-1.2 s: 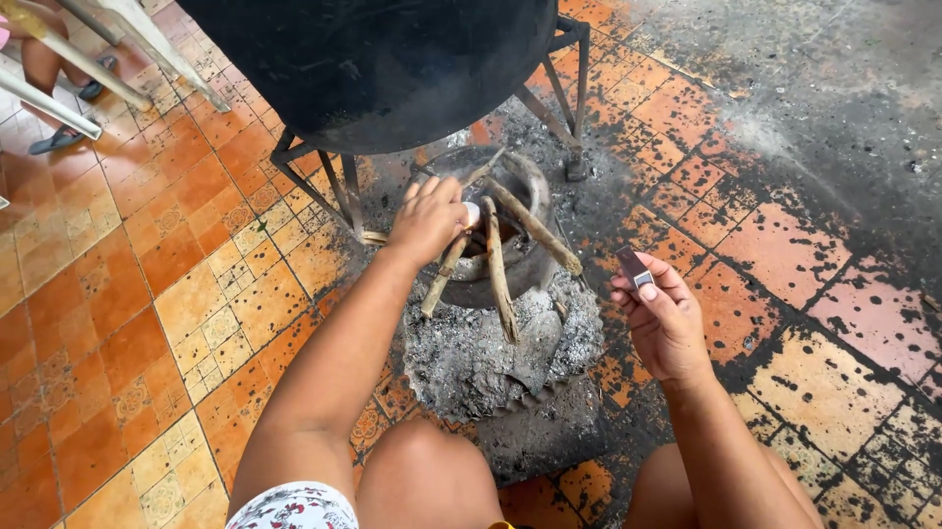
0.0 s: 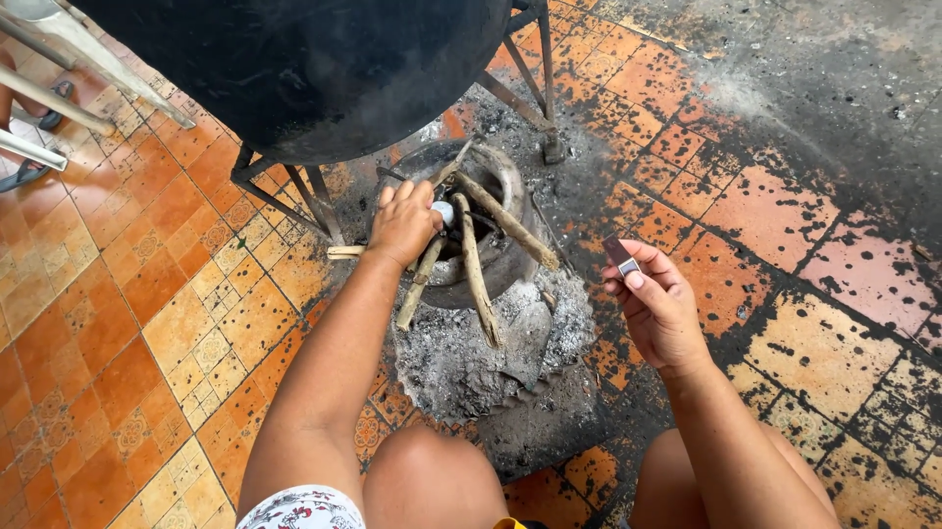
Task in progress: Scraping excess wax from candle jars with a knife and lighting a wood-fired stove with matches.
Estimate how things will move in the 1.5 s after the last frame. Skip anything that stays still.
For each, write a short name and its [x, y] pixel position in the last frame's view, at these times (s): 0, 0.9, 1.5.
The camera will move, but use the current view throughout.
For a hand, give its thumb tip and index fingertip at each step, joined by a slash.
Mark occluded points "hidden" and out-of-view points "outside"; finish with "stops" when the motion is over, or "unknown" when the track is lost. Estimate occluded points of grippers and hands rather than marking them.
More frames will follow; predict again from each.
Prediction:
yellow matchbox: [621, 259] [592, 266] [604, 270]
small white wax piece: [442, 213] [422, 225] [422, 225]
left hand: [432, 226]/[430, 231] [351, 246]/[371, 252] [403, 349]/[405, 304]
right hand: [630, 279]/[623, 248] [596, 286]/[604, 252] [614, 263]/[613, 253]

